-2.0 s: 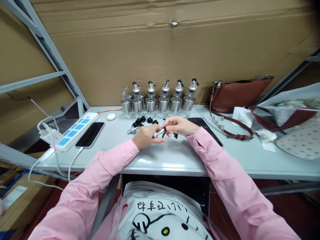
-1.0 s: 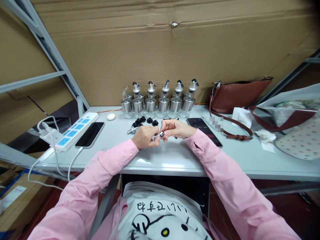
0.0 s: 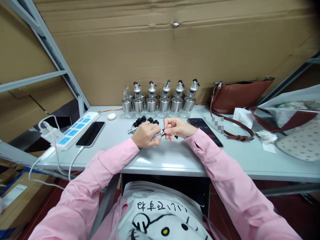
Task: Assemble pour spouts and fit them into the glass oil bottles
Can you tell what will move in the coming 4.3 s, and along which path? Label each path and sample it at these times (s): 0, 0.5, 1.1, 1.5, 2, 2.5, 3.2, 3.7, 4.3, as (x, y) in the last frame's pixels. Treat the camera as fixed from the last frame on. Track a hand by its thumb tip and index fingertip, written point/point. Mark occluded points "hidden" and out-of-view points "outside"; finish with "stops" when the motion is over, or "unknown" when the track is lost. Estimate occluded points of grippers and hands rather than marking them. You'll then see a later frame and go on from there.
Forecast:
left hand: (161, 136)/(157, 136) (161, 134)/(159, 132) (164, 137)/(157, 132) (166, 137)/(156, 133) (158, 135)/(154, 135) (163, 135)/(155, 133) (167, 139)/(155, 132) stops
right hand: (164, 132)/(166, 129) (166, 125)/(165, 121) (163, 127)/(165, 125) (162, 128)/(163, 125) (160, 131)/(160, 130) (162, 129)/(166, 127) (163, 129)/(161, 126) (163, 133)/(163, 128) (161, 133)/(164, 126)

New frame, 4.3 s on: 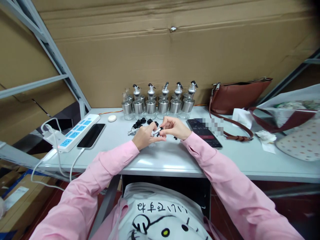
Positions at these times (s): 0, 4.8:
silver pour spout with black lever: (156, 132) (180, 121)
glass oil bottle with steel sleeve: (127, 108) (167, 131)
left hand: (166, 141)/(155, 133) (159, 155)/(155, 147)
right hand: (160, 134)/(163, 128) (172, 123)/(174, 121)

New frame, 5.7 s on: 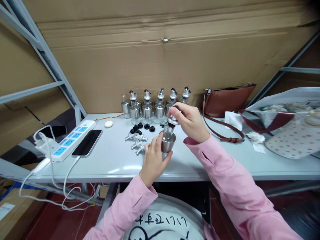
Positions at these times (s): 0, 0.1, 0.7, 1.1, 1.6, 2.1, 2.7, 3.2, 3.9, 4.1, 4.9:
silver pour spout with black lever: (173, 118) (173, 114) (172, 118) (171, 120) (172, 121) (172, 122) (172, 123) (171, 122) (114, 90) (117, 95) (121, 97)
glass oil bottle with steel sleeve: (167, 142) (168, 142) (169, 143) (169, 143) (169, 143) (169, 143) (169, 145) (169, 146) (119, 110) (121, 113) (124, 114)
left hand: (171, 152)/(163, 133) (171, 152)/(164, 133) (171, 152)/(164, 134) (171, 153)/(163, 134) (171, 153)/(164, 135) (170, 153)/(165, 135) (170, 153)/(165, 135) (172, 155)/(165, 135) (125, 115)/(115, 103) (126, 118)/(117, 107) (123, 119)/(120, 111)
right hand: (171, 108)/(171, 117) (167, 107)/(169, 107) (168, 111)/(170, 109) (165, 113)/(168, 112) (175, 109)/(172, 117) (188, 109)/(168, 113) (185, 114)/(168, 115) (189, 110)/(167, 113) (176, 109)/(166, 112) (177, 109)/(166, 112) (175, 111)/(168, 115)

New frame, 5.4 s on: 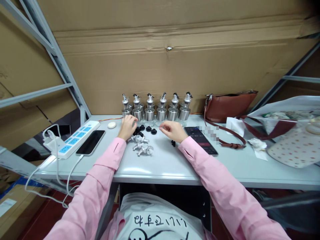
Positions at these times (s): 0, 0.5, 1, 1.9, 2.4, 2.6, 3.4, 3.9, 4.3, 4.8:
silver pour spout body: (149, 151) (149, 151) (149, 151) (154, 133) (162, 134) (161, 136) (160, 135) (159, 133) stops
small black spout cap: hidden hidden hidden hidden hidden hidden (171, 139) (166, 135) (164, 133) (163, 127)
left hand: (136, 123)/(138, 122) (142, 124)/(140, 124) (145, 125)/(143, 126) (152, 128)/(152, 127) (161, 143)/(158, 135) (161, 144)/(157, 138) (161, 144)/(156, 138) (159, 142)/(155, 136) stops
right hand: (160, 128)/(160, 129) (153, 141)/(152, 139) (152, 142)/(151, 141) (155, 128)/(160, 134) (158, 127)/(166, 133) (157, 128)/(164, 135) (171, 140)/(171, 140) (167, 137)/(167, 138) (165, 134)/(165, 134) (164, 126)/(163, 126)

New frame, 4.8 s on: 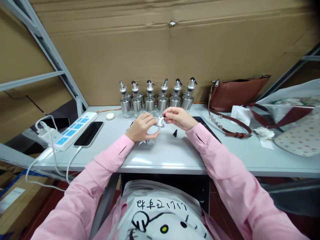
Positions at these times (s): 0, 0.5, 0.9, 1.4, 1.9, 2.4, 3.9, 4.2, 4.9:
silver pour spout body: (160, 122) (160, 123) (161, 123) (159, 122) (160, 122) (161, 122) (167, 115) (162, 119) (162, 119)
black round stopper: hidden hidden hidden hidden hidden hidden (144, 122) (149, 117) (155, 117)
left hand: (159, 132)/(156, 126) (158, 132)/(157, 125) (158, 132)/(157, 126) (158, 131)/(158, 123) (159, 131)/(158, 124) (159, 131)/(158, 124) (143, 119)/(143, 121) (146, 115)/(145, 116) (152, 119)/(151, 119)
right hand: (165, 115)/(164, 115) (165, 113)/(166, 115) (165, 114)/(165, 116) (163, 114)/(162, 118) (163, 115)/(161, 118) (165, 116)/(160, 118) (168, 107)/(167, 112) (163, 111)/(160, 115) (162, 112)/(160, 116)

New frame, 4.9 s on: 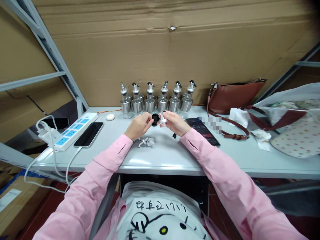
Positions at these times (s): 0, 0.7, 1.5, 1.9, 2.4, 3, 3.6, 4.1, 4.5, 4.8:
left hand: (152, 120)/(152, 120) (155, 124)/(155, 121) (157, 125)/(155, 122) (155, 125)/(158, 114) (156, 125)/(161, 116) (155, 125)/(160, 117) (157, 126)/(161, 115) (155, 125)/(161, 115) (156, 124)/(156, 115) (155, 125)/(153, 124)
right hand: (162, 113)/(160, 117) (167, 108)/(164, 113) (163, 111)/(161, 114) (162, 114)/(161, 114) (161, 116)/(162, 116) (161, 117)/(162, 117) (162, 116)/(161, 115) (160, 120)/(161, 117) (159, 124)/(158, 118) (158, 125)/(159, 118)

